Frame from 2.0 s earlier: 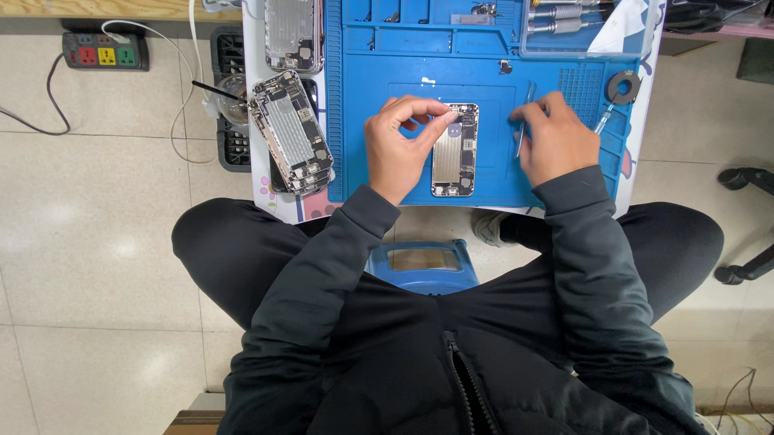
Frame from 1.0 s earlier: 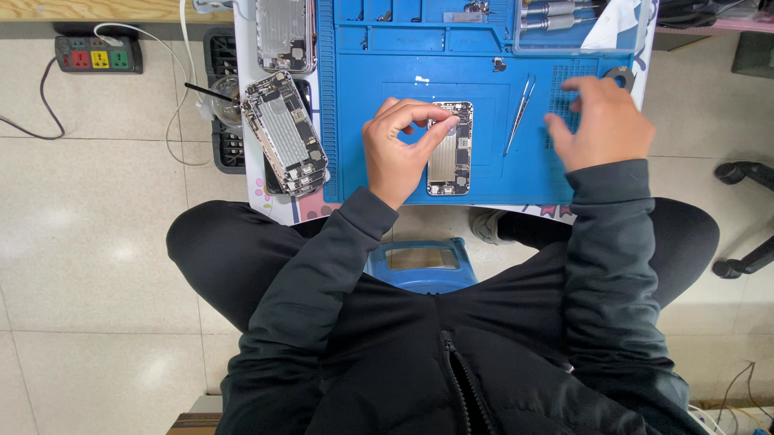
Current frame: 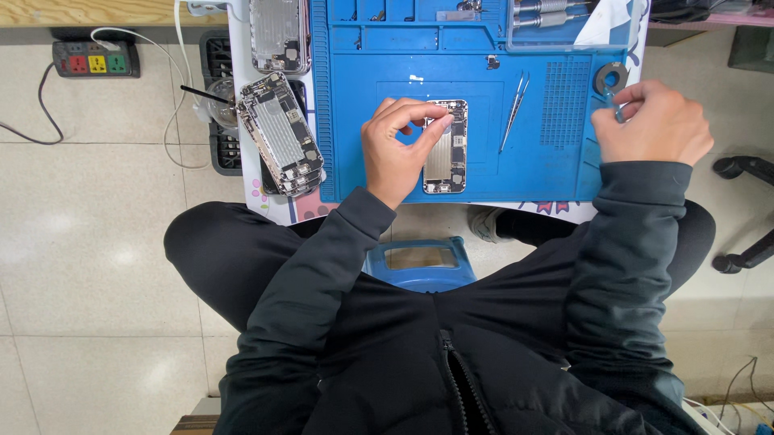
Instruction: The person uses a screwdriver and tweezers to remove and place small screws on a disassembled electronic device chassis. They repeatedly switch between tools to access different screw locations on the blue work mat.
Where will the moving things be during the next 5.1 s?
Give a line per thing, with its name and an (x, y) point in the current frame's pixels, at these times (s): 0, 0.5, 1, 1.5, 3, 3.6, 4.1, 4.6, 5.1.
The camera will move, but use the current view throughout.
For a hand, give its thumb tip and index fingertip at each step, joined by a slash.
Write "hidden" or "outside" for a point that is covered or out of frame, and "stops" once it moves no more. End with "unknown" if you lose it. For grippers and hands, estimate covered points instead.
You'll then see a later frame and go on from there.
light blue precision screwdriver: (614, 110) (578, 98) (576, 92) (535, 107) (518, 112) (518, 109) (489, 87) (458, 87) (455, 90)
left hand: (449, 118)/(446, 117) (449, 120)/(448, 117) (449, 122)/(449, 117) (460, 126)/(460, 121) (461, 132)/(462, 125) (458, 130)/(456, 117) (455, 168)/(427, 128) (458, 165)/(426, 117) (461, 162)/(426, 117)
right hand: (618, 114)/(620, 103) (587, 84)/(587, 89) (556, 91)/(561, 96) (519, 103)/(515, 107) (502, 109)/(498, 112) (503, 106)/(501, 109) (470, 87)/(474, 87) (439, 89)/(444, 95) (435, 93)/(444, 95)

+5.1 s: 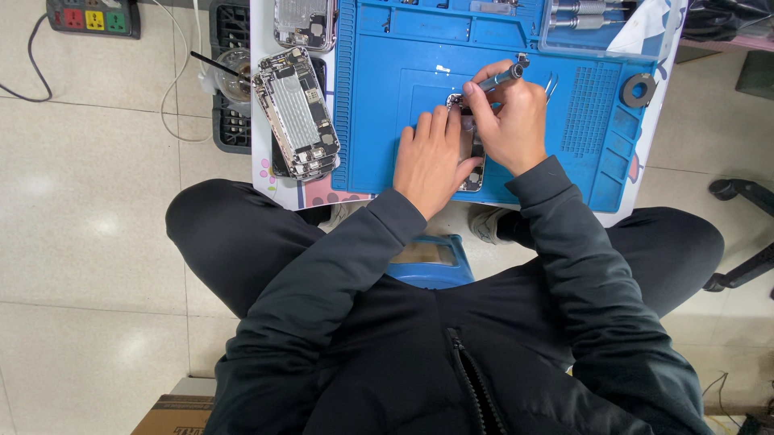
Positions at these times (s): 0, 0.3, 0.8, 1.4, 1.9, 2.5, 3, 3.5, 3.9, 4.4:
light blue precision screwdriver: (492, 82) (490, 83) (487, 84) (475, 82) (468, 85) (463, 86) stops
right hand: (467, 84)/(475, 87) (467, 84)/(472, 104) (464, 85)/(469, 89) (457, 81)/(470, 57) (468, 74)/(469, 73) (468, 76)/(463, 72) (462, 77)/(466, 71) (471, 76)/(464, 67) (464, 78)/(460, 63) (458, 76)/(467, 75)

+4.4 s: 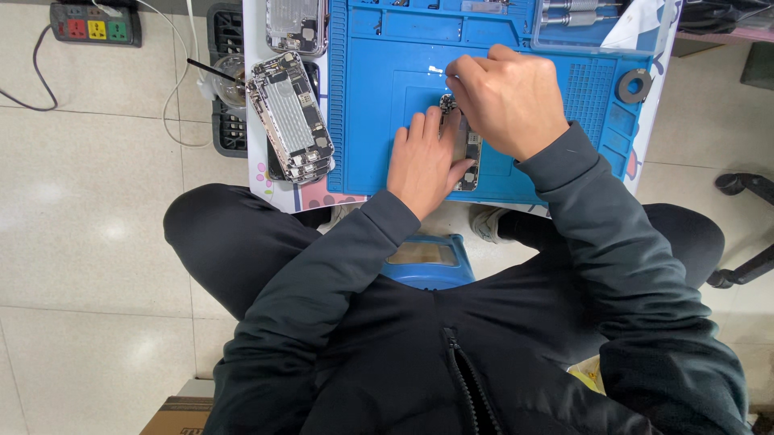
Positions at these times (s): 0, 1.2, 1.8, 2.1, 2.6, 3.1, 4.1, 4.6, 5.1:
right hand: (450, 78)/(459, 77) (456, 77)/(452, 71) (451, 81)/(456, 68) (453, 78)/(461, 79) (456, 80)/(450, 65) (451, 84)/(454, 74) (464, 77)/(457, 73) (450, 85)/(446, 66) (455, 79)/(452, 74)

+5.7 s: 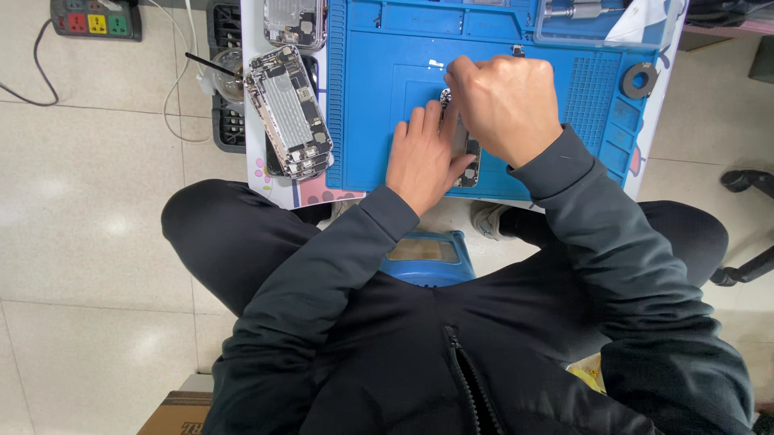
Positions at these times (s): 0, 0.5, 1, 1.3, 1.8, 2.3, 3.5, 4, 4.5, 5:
metal tweezers: hidden hidden (538, 109) (538, 109) (538, 109) (538, 109) (538, 105) (526, 111) (541, 98) (513, 65)
light blue precision screwdriver: (450, 85) (504, 82) (605, 76) (634, 80) (624, 125) (616, 128) stops
right hand: (449, 72)/(473, 89) (490, 75)/(498, 61) (594, 74)/(625, 71) (610, 87)/(665, 33) (606, 129)/(653, 80) (599, 132)/(642, 84) (523, 95)/(538, 91) (537, 104)/(525, 101) (526, 84)/(526, 82) (498, 62)/(492, 59)

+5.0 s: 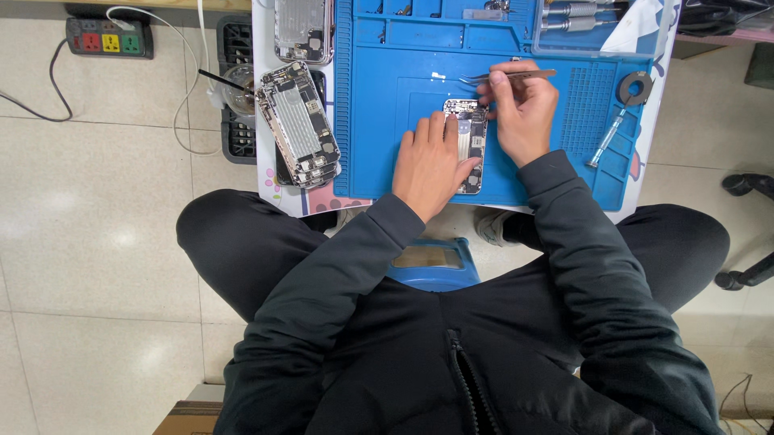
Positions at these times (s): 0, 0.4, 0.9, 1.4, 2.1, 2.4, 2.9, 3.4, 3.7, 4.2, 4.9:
metal tweezers: (510, 76) (495, 57) (478, 56) (476, 57) (475, 57) (476, 57) (505, 67) (557, 138) (573, 139) (622, 118) (596, 116)
left hand: (480, 158)/(448, 120) (480, 158)/(452, 115) (481, 158)/(453, 116) (478, 161)/(452, 116) (477, 162)/(453, 116) (477, 162)/(454, 117) (473, 149)/(458, 115) (474, 121)/(472, 103) (462, 116)/(463, 106) (458, 108)/(459, 101) (474, 123)/(472, 117)
right hand: (496, 74)/(490, 71) (476, 58)/(475, 53) (463, 55)/(459, 60) (459, 56)/(458, 54) (459, 56)/(458, 54) (458, 56)/(456, 56) (477, 66)/(473, 64) (494, 121)/(496, 118) (494, 120)/(489, 115) (519, 107)/(517, 102) (546, 132)/(545, 114)

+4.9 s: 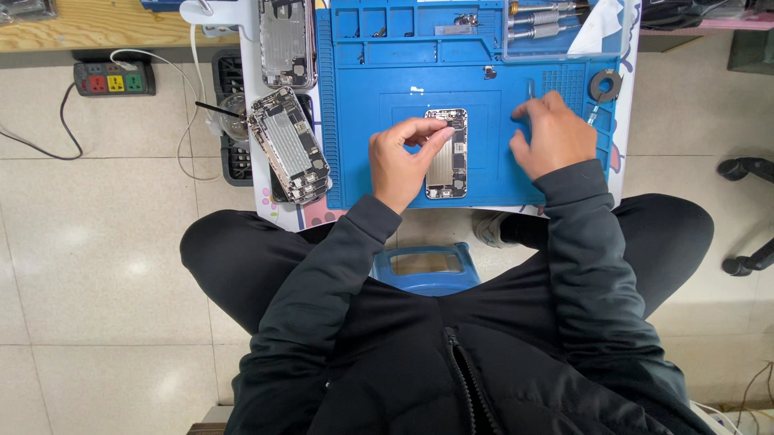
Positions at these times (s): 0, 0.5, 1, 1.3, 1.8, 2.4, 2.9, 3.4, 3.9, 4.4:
metal tweezers: (531, 116) (516, 119) (512, 112) stops
light blue precision screwdriver: (593, 117) (593, 117) (581, 138) (578, 136) (558, 118) (536, 121) (515, 122) (510, 124) stops
right hand: (522, 133)/(520, 116) (523, 133)/(523, 111) (585, 103)/(604, 107) (585, 117)/(597, 108) (574, 103)/(548, 92) (509, 118)/(497, 110) (480, 126)/(494, 124) (476, 126)/(487, 125) stops

